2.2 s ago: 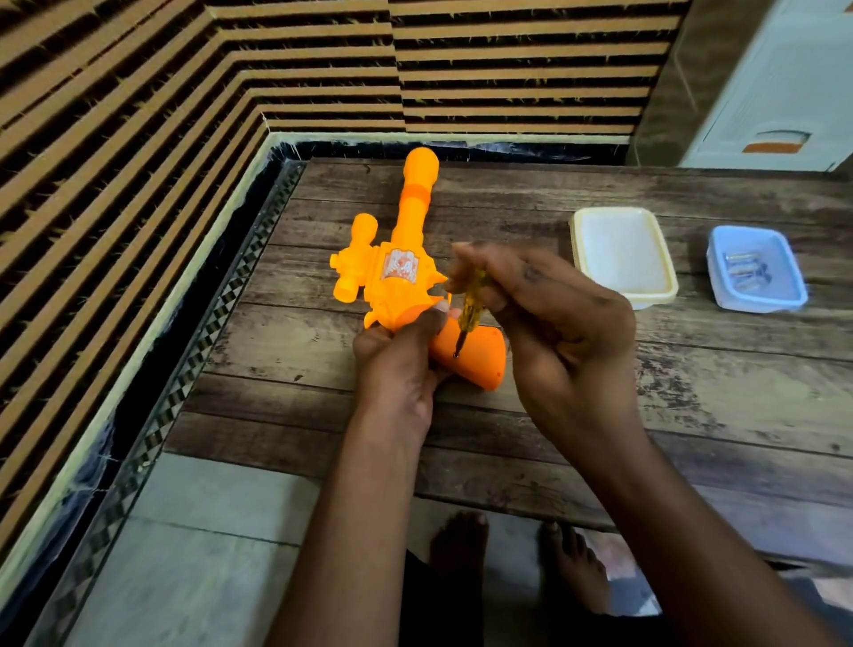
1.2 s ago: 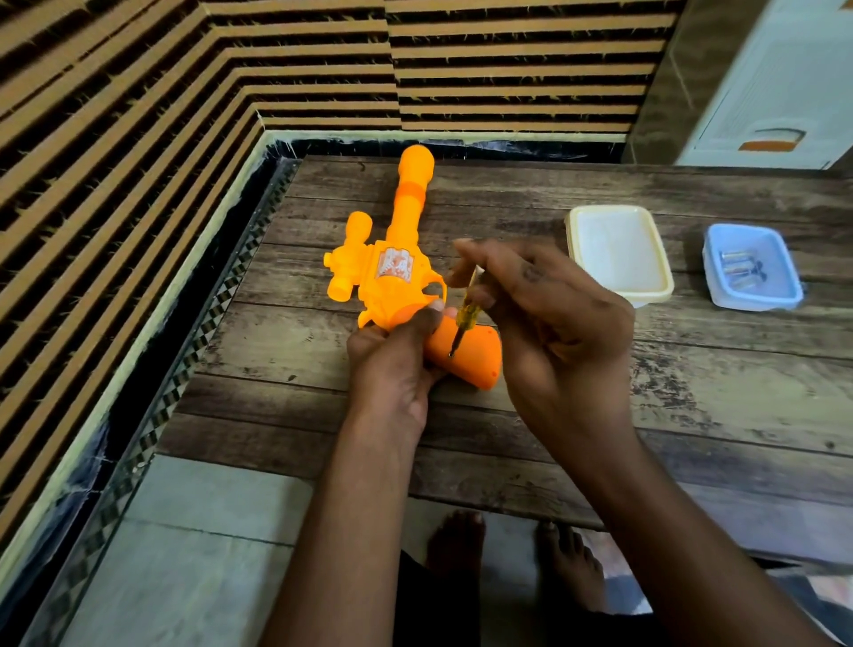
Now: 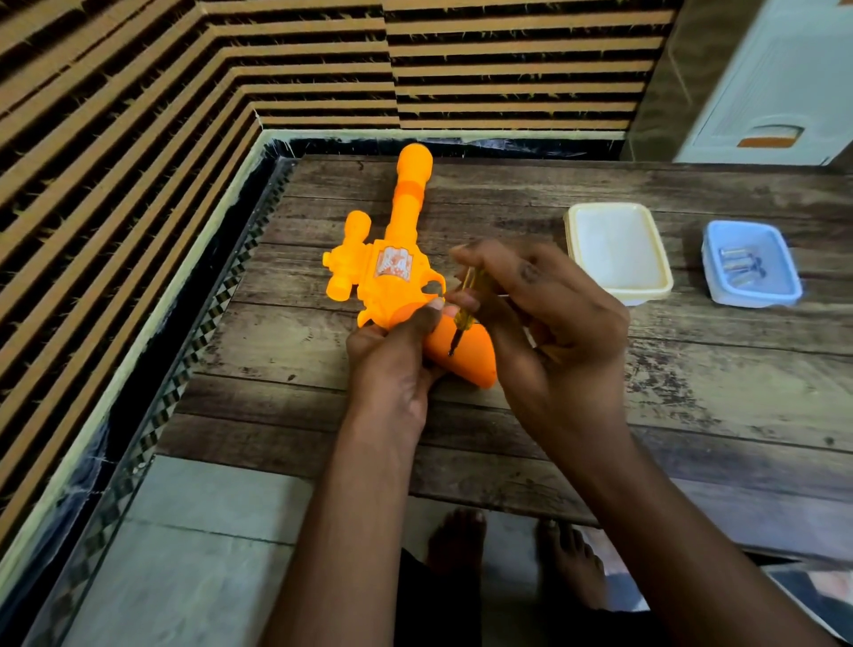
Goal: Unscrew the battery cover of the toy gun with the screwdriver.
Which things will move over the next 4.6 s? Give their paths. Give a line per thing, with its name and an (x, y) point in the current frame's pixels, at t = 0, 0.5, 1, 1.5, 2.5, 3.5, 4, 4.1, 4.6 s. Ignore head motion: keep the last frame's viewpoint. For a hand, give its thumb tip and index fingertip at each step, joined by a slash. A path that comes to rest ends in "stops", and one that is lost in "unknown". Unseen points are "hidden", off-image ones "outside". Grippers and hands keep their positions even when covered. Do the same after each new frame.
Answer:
orange toy gun: (393, 273) (392, 275) (381, 274) (379, 277) (467, 226) (472, 225) (473, 226) (477, 228) (494, 237)
yellow screwdriver: (464, 312) (490, 283) (484, 274) (481, 268) hidden hidden hidden hidden hidden
orange battery cover: (465, 347) (460, 346) (443, 349) (442, 352) hidden hidden hidden hidden hidden
small metal screw: hidden (448, 354) (431, 357) (431, 360) hidden hidden hidden hidden hidden
left hand: (444, 309)/(435, 293) (448, 308)/(438, 295) (430, 307)/(416, 293) (425, 305)/(406, 290) (492, 275)/(443, 245) (491, 265)/(460, 232) (490, 269)/(449, 243) (493, 273)/(452, 243) (518, 284)/(470, 245)
right hand: (475, 291)/(471, 249) (521, 278)/(509, 255) (499, 300)/(474, 289) (487, 340)/(458, 324) (488, 324)/(461, 301) (458, 353)/(448, 307) (463, 352)/(449, 311) (464, 356)/(449, 314) (485, 365)/(455, 323)

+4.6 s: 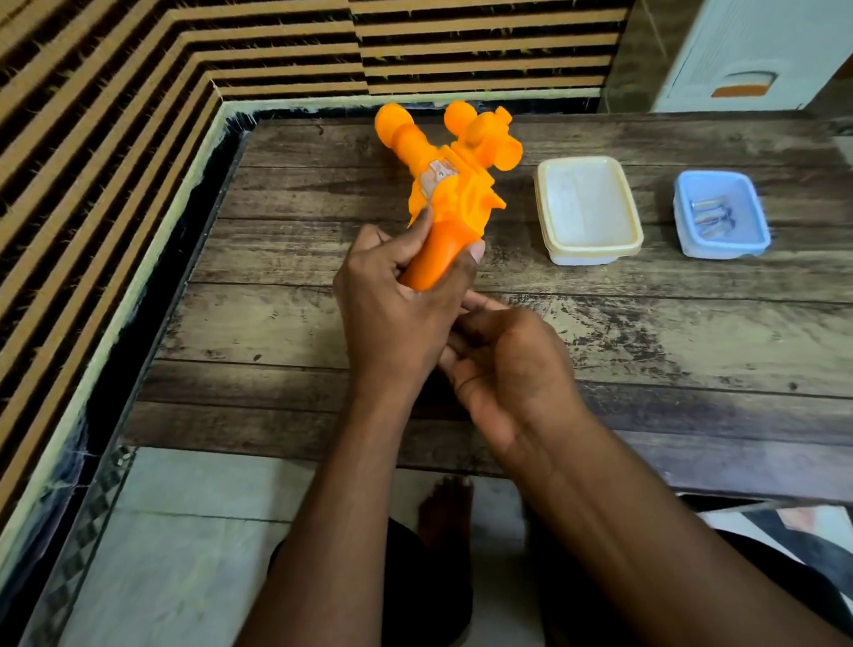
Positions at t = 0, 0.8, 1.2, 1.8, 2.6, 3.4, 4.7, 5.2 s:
orange toy gun: (450, 191) (341, 227) (335, 276) (330, 273) (328, 262) (336, 257) (349, 249) (352, 253)
yellow screwdriver: hidden (441, 248) (441, 248) (441, 248) (443, 244) (460, 242) stops
orange battery cover: hidden (420, 320) (415, 355) (402, 345) (391, 335) (382, 319) (410, 309) (565, 330)
left hand: (477, 239)/(428, 202) (357, 267)/(373, 274) (364, 306)/(366, 300) (366, 295)/(353, 300) (366, 285)/(348, 290) (360, 278)/(359, 282) (388, 274)/(388, 284) (385, 273)/(372, 289)
right hand: (450, 326)/(418, 285) (501, 326)/(493, 331) (517, 330)/(538, 335) (495, 298)/(522, 325) (464, 285)/(458, 284) (419, 320)/(406, 309) (449, 317)/(439, 318) (568, 336)/(597, 340)

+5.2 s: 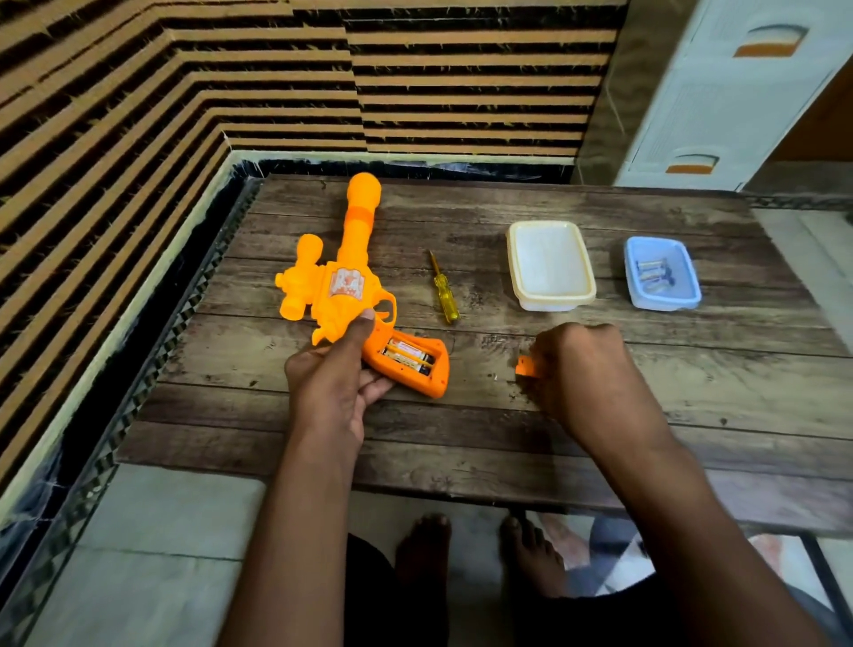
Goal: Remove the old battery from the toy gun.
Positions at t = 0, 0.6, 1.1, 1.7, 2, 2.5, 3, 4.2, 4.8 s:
yellow screwdriver: (443, 288) (443, 288) (441, 295) (442, 298) (417, 304) (418, 305) (394, 304) (365, 266) (386, 245)
orange battery cover: (526, 365) hidden hidden hidden (485, 376) stops
right hand: (533, 372)/(556, 376) (484, 338)/(470, 339) (472, 325)/(462, 316) (482, 283)/(458, 272) (454, 290)/(435, 284) (454, 293)/(436, 288) (418, 303)/(397, 278) (351, 238)/(330, 233) (381, 226)/(336, 204)

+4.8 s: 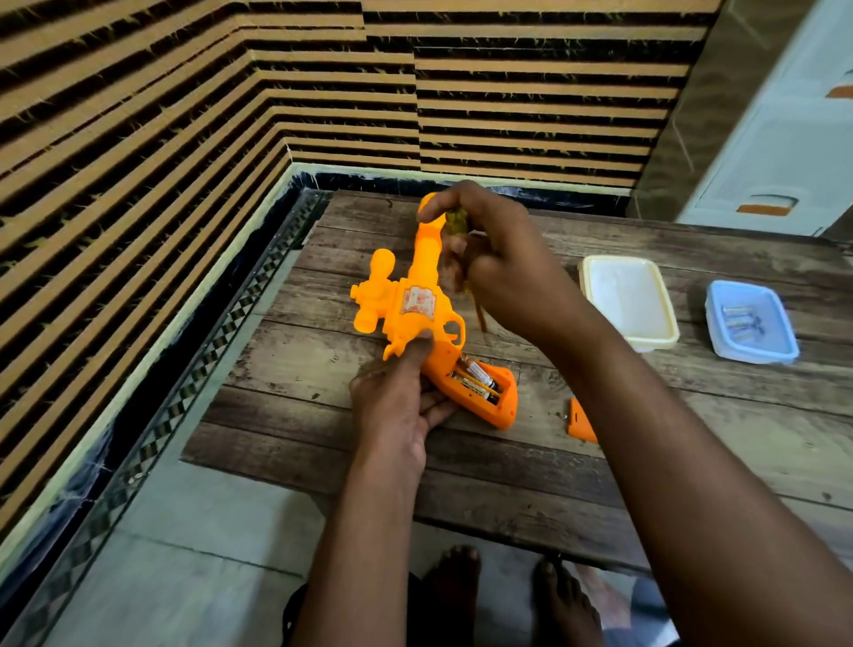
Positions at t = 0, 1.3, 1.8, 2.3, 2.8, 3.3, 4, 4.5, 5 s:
orange toy gun: (418, 311) (418, 311) (417, 310) (418, 311) (416, 312) (408, 314) (413, 312) (414, 312) (427, 294)
yellow screwdriver: (469, 273) hidden (516, 322) (515, 341) (532, 345) (549, 340) hidden hidden hidden
AA battery: (480, 374) (502, 327) (505, 317) stops
AA battery: (475, 387) (474, 388) (474, 387) (472, 387) (471, 388) (472, 383) (484, 386) (496, 331) (499, 324)
left hand: (436, 336)/(430, 343) (433, 336)/(430, 345) (432, 335)/(430, 342) (433, 335)/(430, 342) (431, 338)/(431, 345) (426, 339)/(427, 344) (432, 339)/(434, 345) (432, 337)/(430, 344) (440, 316)/(442, 370)
right hand: (468, 254)/(426, 229) (495, 329)/(488, 301) (517, 315)/(506, 299) (513, 319)/(509, 292) (541, 311)/(551, 300) (575, 317)/(584, 299) (485, 358)/(485, 341) (507, 330)/(520, 327) (520, 333)/(496, 301)

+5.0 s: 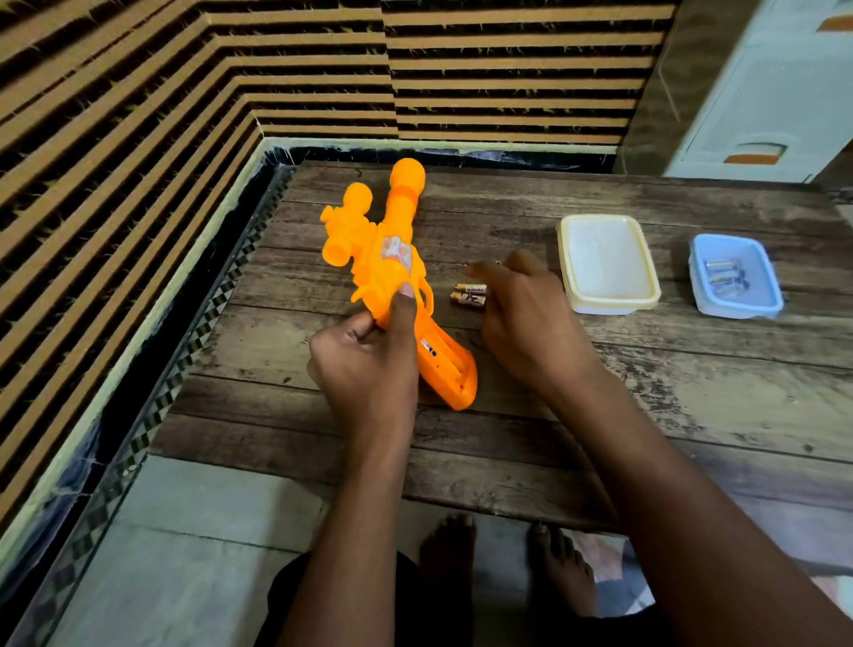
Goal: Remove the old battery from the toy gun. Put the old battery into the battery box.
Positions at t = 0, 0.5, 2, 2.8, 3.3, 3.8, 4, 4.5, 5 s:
orange toy gun: (391, 264) (369, 266) (447, 243) (362, 253) (351, 292) (356, 299) stops
yellow screwdriver: hidden (452, 261) hidden (430, 247) stops
AA battery: (429, 350) (427, 350) hidden (466, 309) stops
white plastic box: (608, 269) (608, 269) (608, 269) (608, 269) (608, 269) (608, 269) (608, 269) (620, 256) (550, 234)
translucent yellowish lid: (608, 260) (608, 260) (608, 260) (608, 260) (608, 260) (608, 260) (608, 260) (622, 242) (568, 212)
left hand: (406, 287)/(411, 343) (380, 286)/(394, 325) (473, 288)/(421, 261) (382, 291)/(382, 310) (375, 314)/(373, 346) (379, 325)/(349, 348) (424, 301)/(397, 314) (521, 262)/(518, 267) (524, 242)/(537, 245)
right hand: (494, 300)/(470, 268) (472, 272)/(434, 253) (448, 341)/(417, 318) (480, 327)/(463, 300) (478, 309)/(478, 300) (506, 310)/(505, 293) (550, 297)/(548, 288) (581, 287)/(594, 256) (596, 252)/(589, 224)

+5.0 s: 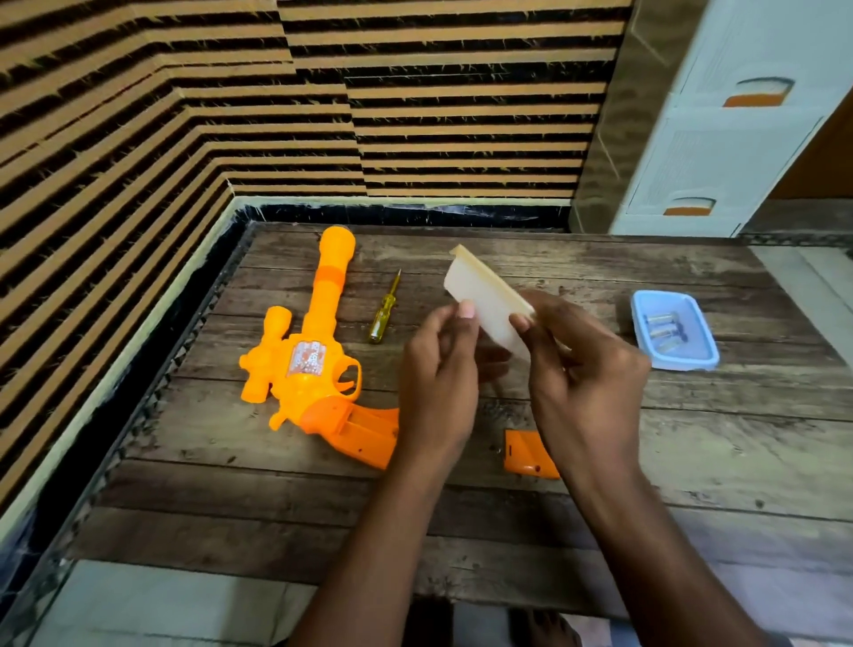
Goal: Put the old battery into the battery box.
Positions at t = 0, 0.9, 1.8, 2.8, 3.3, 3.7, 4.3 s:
white plastic box: (485, 306) (447, 300) (436, 313) (530, 349) (553, 335) (546, 347) (546, 347)
translucent yellowish lid: (500, 285) (460, 271) (484, 270) (609, 262) (613, 265) (584, 284) (459, 282)
left hand: (466, 310)/(481, 310) (432, 281)/(444, 273) (404, 285)/(451, 292) (494, 342)/(517, 314) (532, 336)/(516, 344) (495, 315)/(487, 317) (462, 370)/(453, 339)
right hand: (533, 319)/(524, 292) (502, 322)/(507, 296) (566, 328)/(545, 291) (626, 279)/(618, 282) (637, 291)/(629, 303) (621, 313)/(606, 295) (499, 267)/(483, 254)

